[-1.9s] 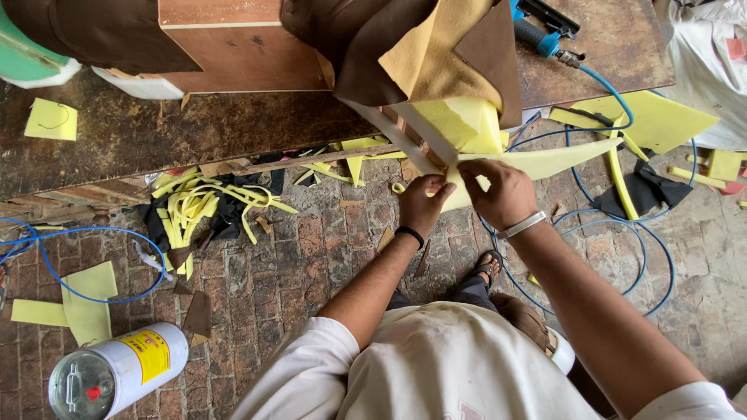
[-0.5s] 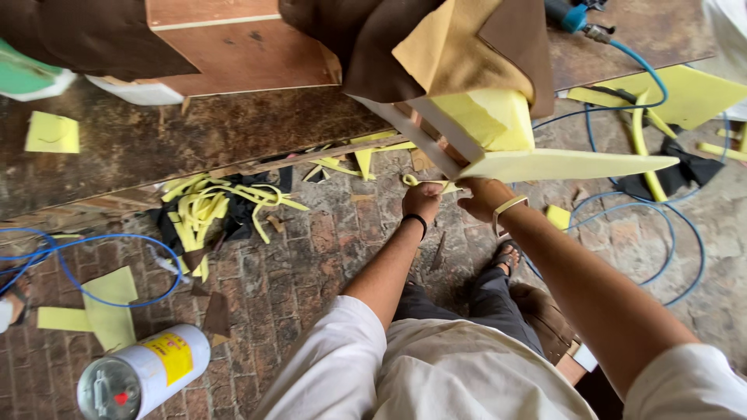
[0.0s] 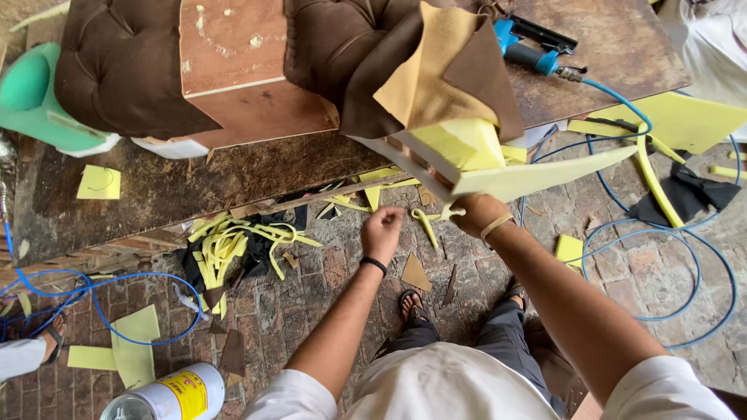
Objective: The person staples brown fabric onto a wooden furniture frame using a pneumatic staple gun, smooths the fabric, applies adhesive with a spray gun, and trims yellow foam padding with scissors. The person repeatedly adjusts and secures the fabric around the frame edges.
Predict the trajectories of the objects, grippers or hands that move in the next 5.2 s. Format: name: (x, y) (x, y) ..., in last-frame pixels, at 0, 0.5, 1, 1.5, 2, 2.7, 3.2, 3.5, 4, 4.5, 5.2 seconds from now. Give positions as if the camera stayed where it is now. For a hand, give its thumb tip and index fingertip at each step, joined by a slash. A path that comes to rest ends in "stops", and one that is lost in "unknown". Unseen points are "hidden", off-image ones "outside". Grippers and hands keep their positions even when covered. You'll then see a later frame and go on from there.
pale yellow foam sheet: (537, 177) (563, 175) (552, 171) (559, 162) (549, 180) (533, 183) (557, 178) (606, 147) stops
brown fabric with tan backing: (426, 72) (406, 67) (402, 70) (406, 70) (401, 67) (399, 68) (412, 76) (431, 78) (435, 65) (432, 102) (436, 101)
left hand: (402, 212)/(404, 212) (493, 89)/(484, 91) (483, 95)/(476, 99) (482, 98)/(476, 100) (482, 95)/(474, 101) (476, 98)/(472, 102) (486, 100)/(483, 104) (490, 108)/(492, 108) (492, 98)/(493, 98) (469, 113)/(470, 112) (453, 129)/(446, 122)
right hand: (450, 217)/(450, 204) (450, 186)/(452, 182) (452, 189)/(440, 188) (464, 199)/(454, 196) (458, 205)/(447, 197) (445, 225)/(444, 215) (458, 223)/(451, 206) (513, 225)/(494, 218) (543, 53)/(532, 50) (466, 43)/(464, 33) (457, 18)/(464, 9)

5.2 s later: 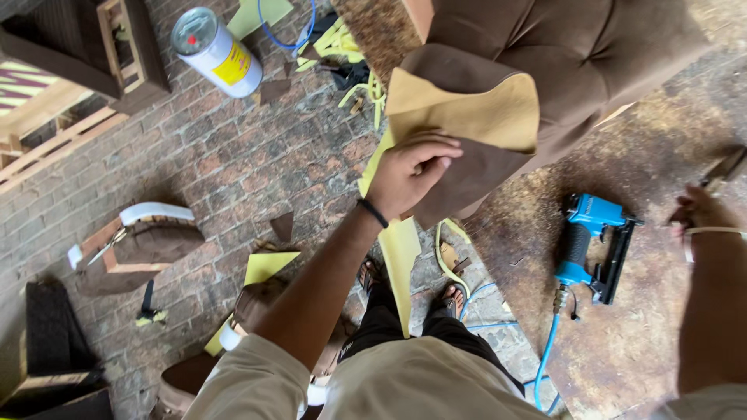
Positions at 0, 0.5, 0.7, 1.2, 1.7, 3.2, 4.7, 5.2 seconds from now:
pale yellow foam sheet: (400, 257) (390, 243) (389, 244) (398, 214) (398, 223) (420, 245) (377, 261) (371, 258)
large metal scissors: (712, 181) (583, 250) (535, 246) (484, 162) (475, 172) (469, 206) (414, 233) (411, 235)
brown fabric with tan backing: (467, 128) (436, 106) stops
left hand: (448, 161)/(455, 153) (405, 233)/(385, 226) (409, 237)/(389, 230) (460, 228)/(444, 235) (476, 222)/(461, 229) (494, 273)/(487, 268) (367, 260)/(371, 261) (362, 253)/(368, 252)
right hand: (654, 190)/(673, 198) (613, 303)/(619, 300) (595, 295)/(606, 279) (507, 185)/(563, 144) (504, 201)/(540, 174) (495, 227)/(527, 228) (413, 270)/(443, 274) (409, 270)/(434, 280)

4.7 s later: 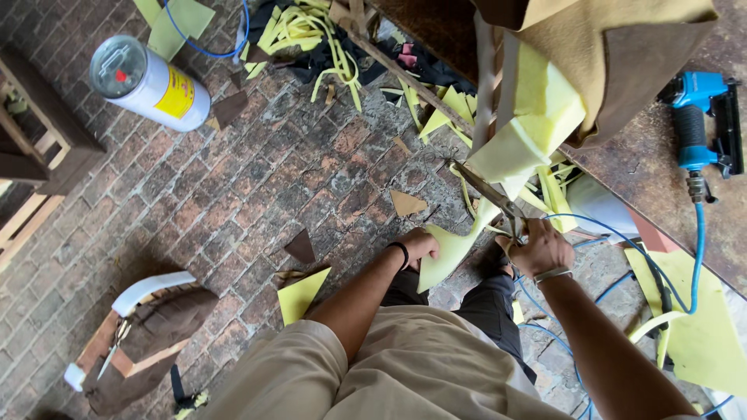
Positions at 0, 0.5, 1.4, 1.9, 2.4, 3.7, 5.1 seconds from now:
pale yellow foam sheet: (449, 249) (444, 249) (408, 205) (335, 137) (384, 53) stops
large metal scissors: (496, 201) (492, 203) (449, 221) (483, 142) outside outside outside
brown fabric with tan backing: (607, 52) (607, 52) (607, 52) (607, 52) (607, 52) (607, 52) (542, 79)
left hand: (434, 254)/(435, 253) (429, 249)/(431, 245) (379, 180)/(379, 175) (363, 166)/(362, 151) outside/(463, 2) outside (463, 196)/(510, 130)
right hand: (497, 239)/(526, 231) (491, 242)/(517, 241) (454, 261)/(469, 259) (472, 213)/(482, 223) (450, 54)/(447, 58) (566, 31)/(572, 21) (568, 202)/(560, 186)

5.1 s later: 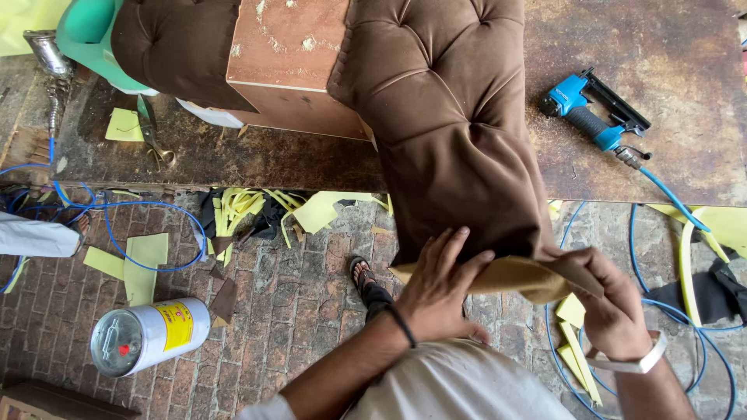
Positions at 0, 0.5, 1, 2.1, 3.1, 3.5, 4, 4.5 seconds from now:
brown fabric with tan backing: (479, 216) (461, 183) (460, 179) (472, 190) (485, 172) (519, 157) (539, 152) (538, 150)
left hand: (483, 316)/(479, 249) (480, 247)/(468, 218) (489, 250)/(466, 224) (492, 243)/(491, 237) (516, 107)/(482, 71) (488, 120)/(495, 87) (489, 124)/(498, 91) (502, 118)/(504, 104)
right hand: (574, 277)/(556, 265) (526, 239)/(502, 218) (522, 228)/(508, 197) (506, 242)/(525, 242) (548, 204)/(548, 182) (535, 117)/(506, 131) (545, 90)/(519, 105) (550, 104)/(519, 103)

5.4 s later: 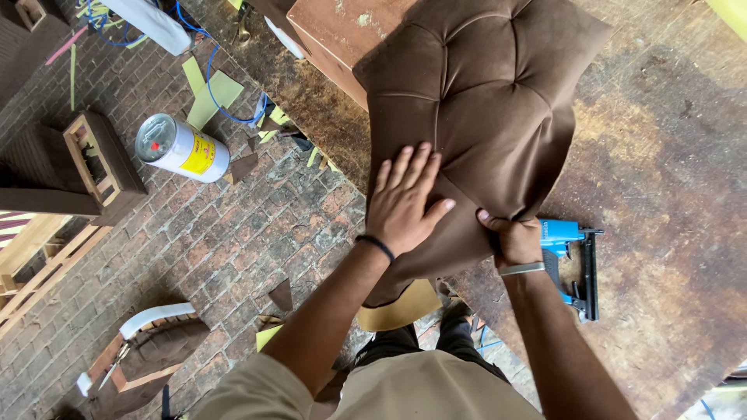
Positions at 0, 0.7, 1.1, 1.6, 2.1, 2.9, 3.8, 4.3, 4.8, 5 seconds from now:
blue pneumatic staple gun: (566, 262) (566, 262) (566, 262) (566, 262) (566, 262) (566, 262) (506, 247) (506, 246) (545, 267) (550, 267)
brown fabric with tan backing: (449, 216) (439, 216) (437, 212) (432, 214) (429, 209) (424, 198) (421, 194) (419, 192) (426, 192) (422, 183)
left hand: (450, 203)/(433, 154) (469, 201)/(481, 194) (461, 202)/(467, 199) (462, 206)/(476, 150) (462, 204)/(466, 204) (463, 198)/(460, 133) (460, 197)/(459, 132) (461, 193)/(459, 130) (496, 157)/(485, 107) (501, 143)/(498, 93)
right hand: (482, 215)/(492, 198) (476, 213)/(478, 197) (473, 206)/(471, 193) (470, 214)/(464, 204) (480, 218)/(472, 208) (503, 235)/(514, 226) (487, 253)/(476, 240) (485, 252)/(476, 245) (513, 283)/(526, 254) (499, 233)/(507, 224)

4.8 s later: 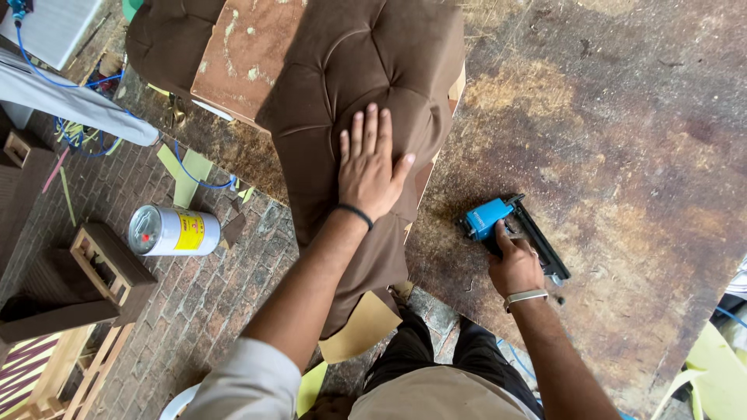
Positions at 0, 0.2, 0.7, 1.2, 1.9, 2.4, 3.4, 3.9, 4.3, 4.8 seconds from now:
brown fabric with tan backing: (356, 210) (350, 203) (349, 201) (359, 209) (322, 255) (312, 268) (322, 244) (335, 228) stops
left hand: (411, 153)/(382, 109) (413, 137)/(390, 92) (416, 142)/(396, 89) (406, 175)/(389, 120) (337, 255)/(344, 208) (297, 327)/(284, 273) (336, 275)/(336, 271) (362, 271)/(358, 267) (356, 282)/(345, 277) (343, 283)/(335, 275)
right hand: (489, 259)/(493, 226) (453, 217)/(464, 203) (437, 134)/(432, 141) (438, 126)/(433, 128) (393, 275)/(418, 254) (343, 337)/(324, 305) (341, 303)/(338, 291) (349, 302)/(341, 286) (357, 290)/(349, 293) (351, 294)/(339, 289)

